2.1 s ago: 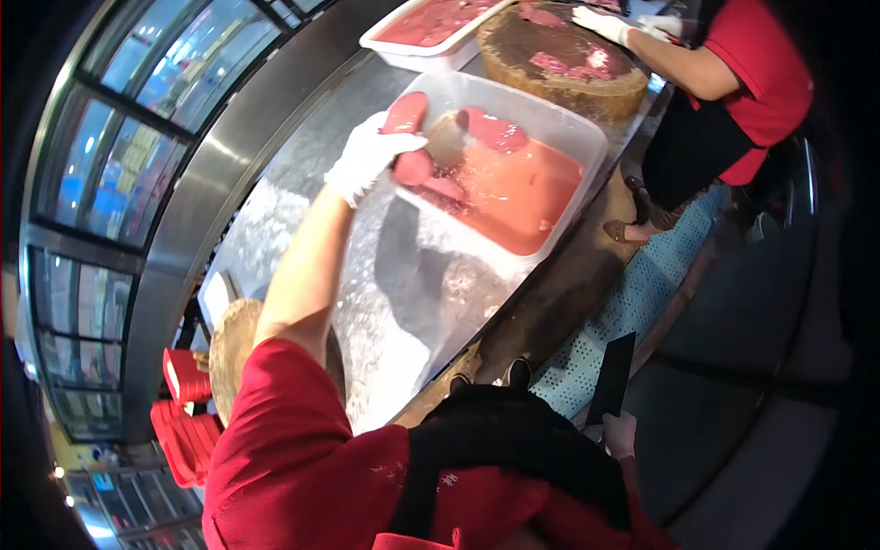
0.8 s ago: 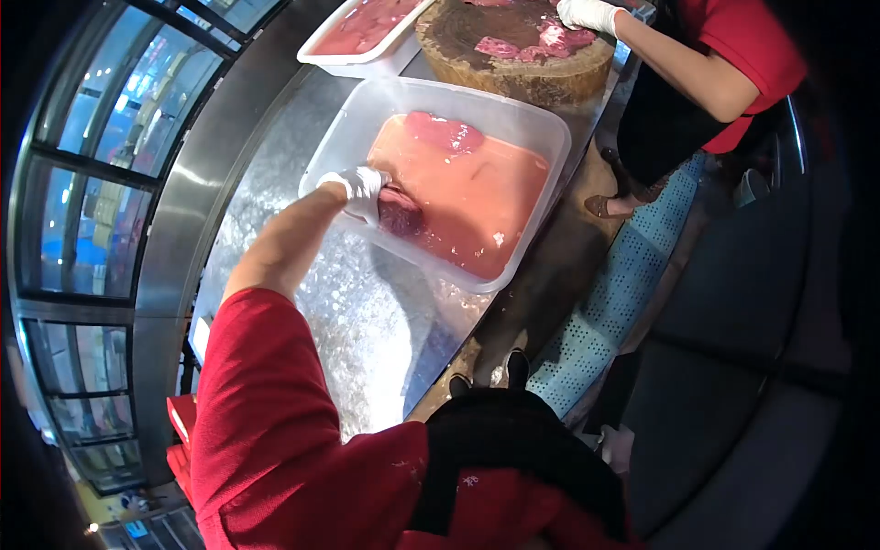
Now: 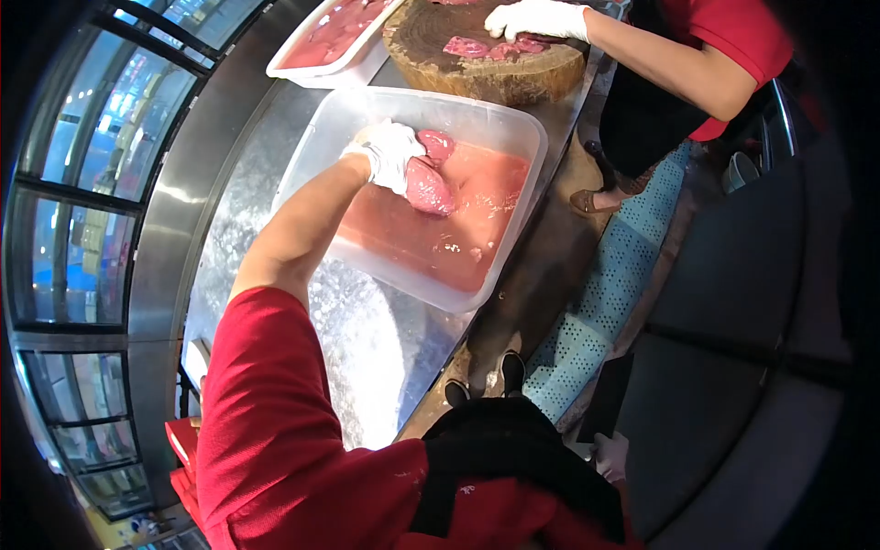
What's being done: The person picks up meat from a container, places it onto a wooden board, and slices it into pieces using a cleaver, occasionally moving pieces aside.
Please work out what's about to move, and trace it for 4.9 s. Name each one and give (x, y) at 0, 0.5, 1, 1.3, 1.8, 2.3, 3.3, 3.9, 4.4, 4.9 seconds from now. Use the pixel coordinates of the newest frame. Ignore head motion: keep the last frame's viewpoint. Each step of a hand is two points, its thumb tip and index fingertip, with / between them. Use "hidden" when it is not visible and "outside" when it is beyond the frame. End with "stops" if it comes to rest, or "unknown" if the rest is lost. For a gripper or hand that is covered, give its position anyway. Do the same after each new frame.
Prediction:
steel cleaver with wooden handle: (606, 399) (606, 384) (596, 398) (603, 392) (580, 367) (564, 381) (440, 495) (318, 490) (309, 496) (298, 483)
plump pink kidney: (428, 187) (432, 200) (449, 184) (441, 178) (368, 168) (178, 423) (237, 490) (284, 476) (285, 480) (288, 484)
long dark pink kidney: (435, 144) (421, 153) (424, 145) (414, 213) (411, 205) (226, 424) (248, 439) stops
left hand: (395, 189)/(411, 159) (406, 205)/(423, 176) (427, 206)/(432, 168) (437, 198)/(422, 172) (389, 201)/(389, 186) (195, 438)/(183, 407) (243, 483)/(241, 472) (277, 471)/(268, 450) (281, 463)/(267, 440) (282, 463)/(266, 442)
right hand: (598, 436)/(597, 433) (595, 424)/(592, 421) (586, 443)/(584, 437) (598, 426)/(596, 426) (582, 407)/(578, 406) (568, 415)/(569, 412) (448, 521)/(451, 520) (343, 517)/(344, 515) (331, 524)/(336, 528) (320, 506)/(328, 513)

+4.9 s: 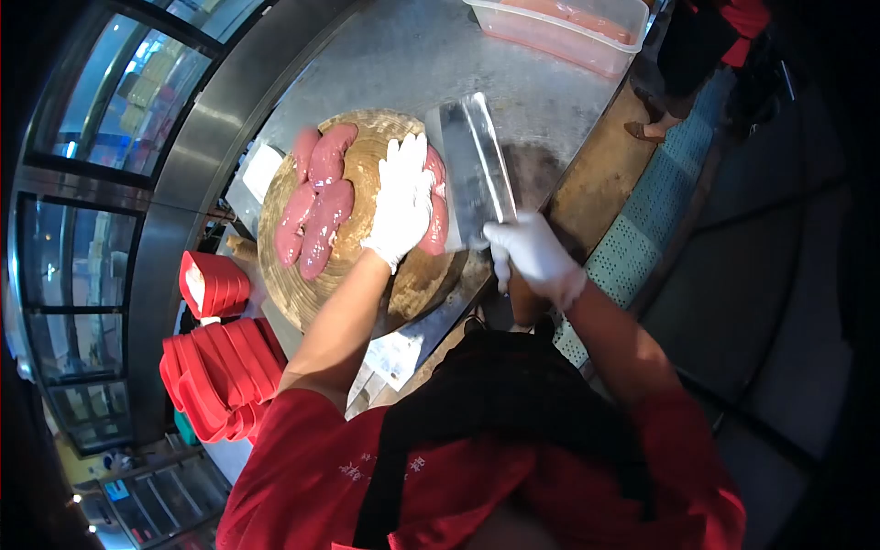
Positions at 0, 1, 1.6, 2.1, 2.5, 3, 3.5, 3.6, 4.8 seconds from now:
steel cleaver with wooden handle: (472, 172) (459, 274) (443, 310) (476, 212) (475, 211) (469, 191) (458, 180) (471, 222) (450, 300)
plump pink kidney: (435, 201) (437, 206) (427, 198) (424, 200) (433, 198) (436, 210) (427, 203) (426, 203) (370, 157)
broad pink kidney half: hidden hidden (344, 195) (331, 233) stops
left hand: (426, 180)/(421, 139) (431, 185)/(428, 144) (345, 185)/(326, 159) (410, 194)/(405, 160) (430, 190)/(425, 150) (430, 189)/(427, 149) (429, 212)/(429, 170) (430, 212)/(430, 169) (391, 226)/(391, 189)
right hand: (484, 228)/(489, 247) (479, 310)/(486, 321) (501, 367)/(501, 372) (491, 276)/(491, 283) (488, 278)/(488, 291) (483, 247)/(483, 262) (475, 235)/(478, 252) (485, 287)/(487, 299) (491, 359)/(494, 363)

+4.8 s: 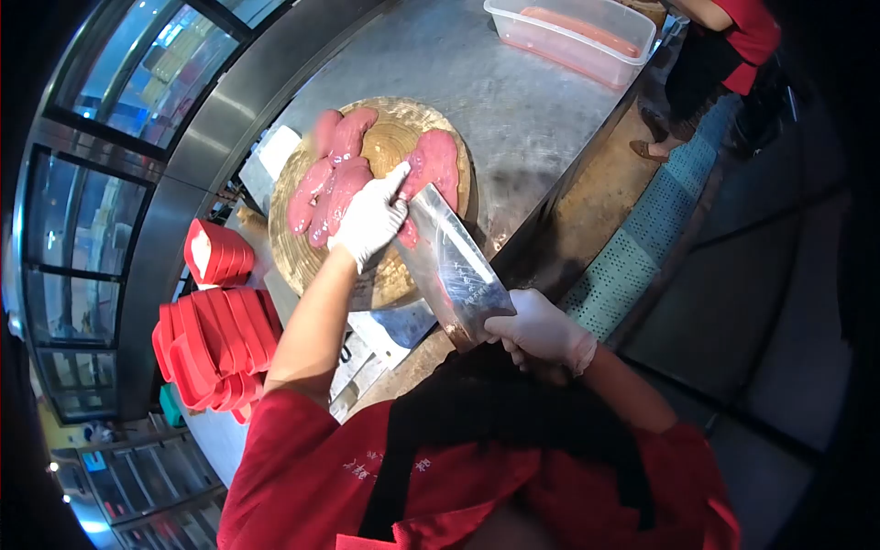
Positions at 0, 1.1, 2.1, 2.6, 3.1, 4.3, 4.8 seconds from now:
steel cleaver with wooden handle: (454, 267) (540, 243) (532, 228) (490, 196) (485, 189) (474, 219) (459, 215)
broad pink kidney half: (349, 188) (349, 188) (387, 156) (435, 184) (441, 193) (435, 204) (432, 195)
small pink-white meat trimming: (407, 213) (367, 184) stops
left hand: (403, 200)/(406, 167) (349, 113)/(350, 97) (400, 162)/(389, 141) (420, 169)/(421, 145) (433, 180)/(431, 144) (428, 190)/(433, 150) unknown
right hand: (490, 326)/(492, 333) (553, 313)/(553, 323) (546, 295)/(549, 305) (507, 263)/(506, 273) (504, 249)/(505, 263) (487, 277)/(487, 290) (472, 267)/(477, 282)

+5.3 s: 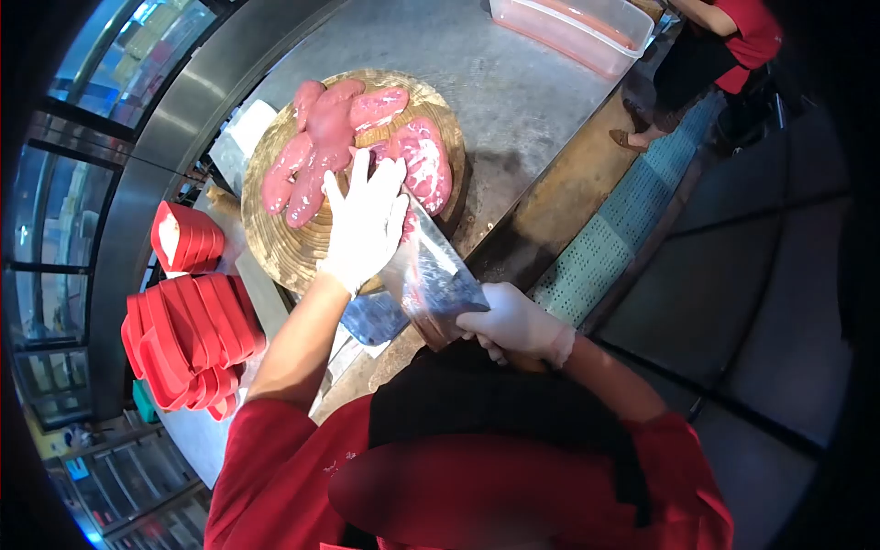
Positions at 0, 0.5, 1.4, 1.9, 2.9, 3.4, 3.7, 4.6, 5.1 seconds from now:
steel cleaver with wooden handle: (430, 272) (478, 202) (494, 187) (469, 123) (485, 188) (472, 189) (455, 166) (400, 268) (543, 188)
broad pink kidney half: (424, 162) (424, 162) (434, 175) (437, 176) (429, 182) (427, 171) (428, 175) (413, 171) (428, 164)
ragged pink-white meat trimming: (404, 223) (341, 203) (328, 213) stops
left hand: (398, 205)/(403, 164) (352, 187)/(359, 156) (432, 168)/(425, 125) (432, 167)/(430, 129) (426, 161)/(430, 121) (424, 175)/(429, 134) (422, 188)/(431, 147) (355, 207)/(350, 171) (433, 150)/(404, 120)
right hand: (459, 320)/(467, 328) (509, 271)/(513, 279) (520, 253)/(525, 265) (493, 173)/(497, 188) (506, 248)/(506, 263) (489, 233)/(487, 246) (470, 217)/(474, 232) (438, 311)/(431, 311) (565, 265)/(565, 273)

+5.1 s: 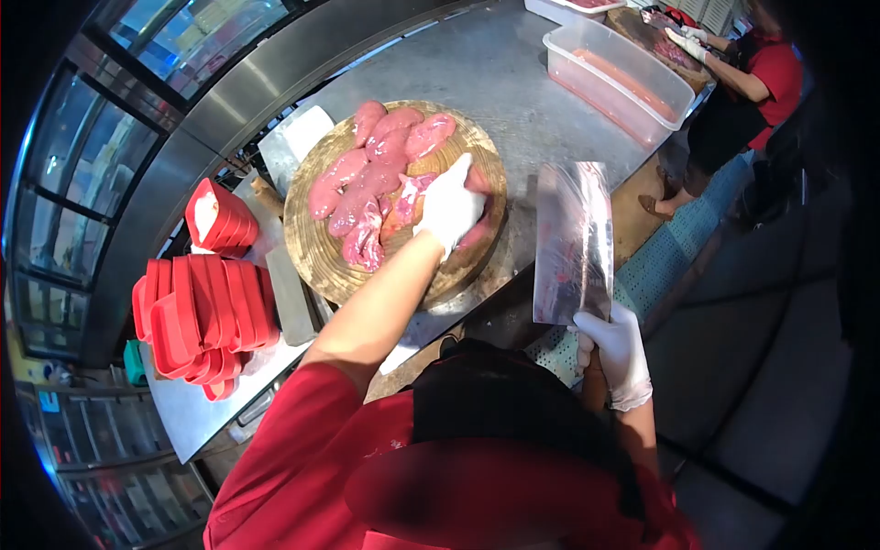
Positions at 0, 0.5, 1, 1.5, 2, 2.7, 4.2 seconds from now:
steel cleaver with wooden handle: (572, 243) (565, 260) (554, 247) (538, 230) (526, 233) (519, 165) (476, 298)
long dark pink kidney: (362, 197) (357, 199) (353, 133) (468, 208) (475, 214) (479, 215) (466, 212)
broad pink kidney half: (470, 203) (427, 132) stops
left hand: (479, 192)/(457, 159) (369, 176)/(368, 165) (356, 144)/(347, 129) (446, 173)/(438, 152) (475, 193)/(477, 155) (479, 195)/(484, 157) (471, 195)/(462, 148)
right hand: (580, 315)/(579, 323) (568, 326)/(565, 331) (559, 318)/(557, 327) (537, 298)/(536, 302) (526, 297)/(524, 304) (522, 207)/(517, 221) (506, 351)/(510, 357)

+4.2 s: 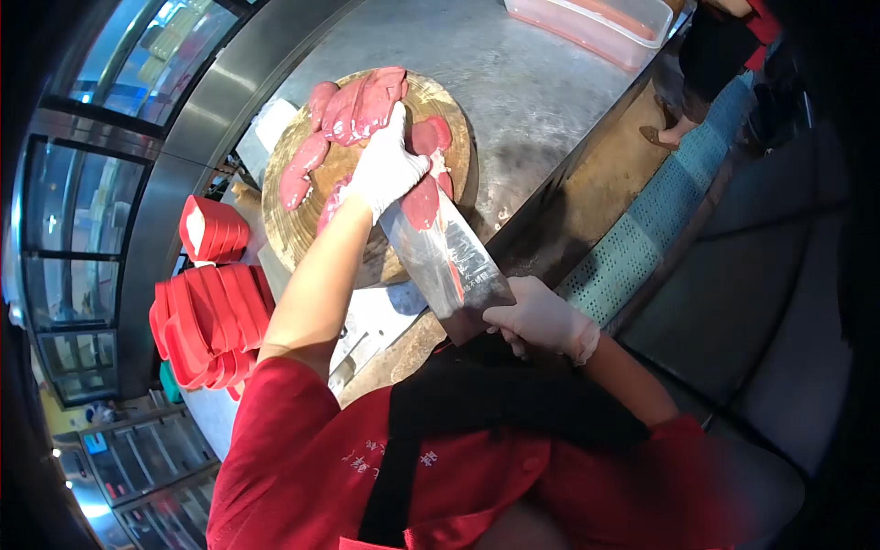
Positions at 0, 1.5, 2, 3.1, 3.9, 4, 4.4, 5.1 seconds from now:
steel cleaver with wooden handle: (447, 261) (466, 133) (466, 164) (425, 266) (532, 191) (528, 192) (501, 197) (524, 191)
long dark pink kidney: (426, 172) (433, 183) (429, 178) (426, 170) (434, 153) (389, 131) (355, 122) (355, 122)
kidney half with white core: (389, 172) (345, 179) (345, 179) (345, 179) (345, 179) (346, 181) (350, 190) (431, 171)
left hand: (427, 153)/(410, 107) (432, 168)/(431, 123) (433, 186)/(435, 143) (378, 243)/(367, 205) (415, 133)/(408, 102) (374, 111)/(370, 82) (346, 166)/(334, 151) (408, 214)/(429, 209)
right hand: (486, 315)/(494, 320) (477, 194)/(482, 207) (475, 221)/(478, 236) (462, 323)/(471, 332) (544, 268)/(544, 274) (542, 272)/(542, 277) (517, 270)/(518, 280) (532, 262)/(533, 269)

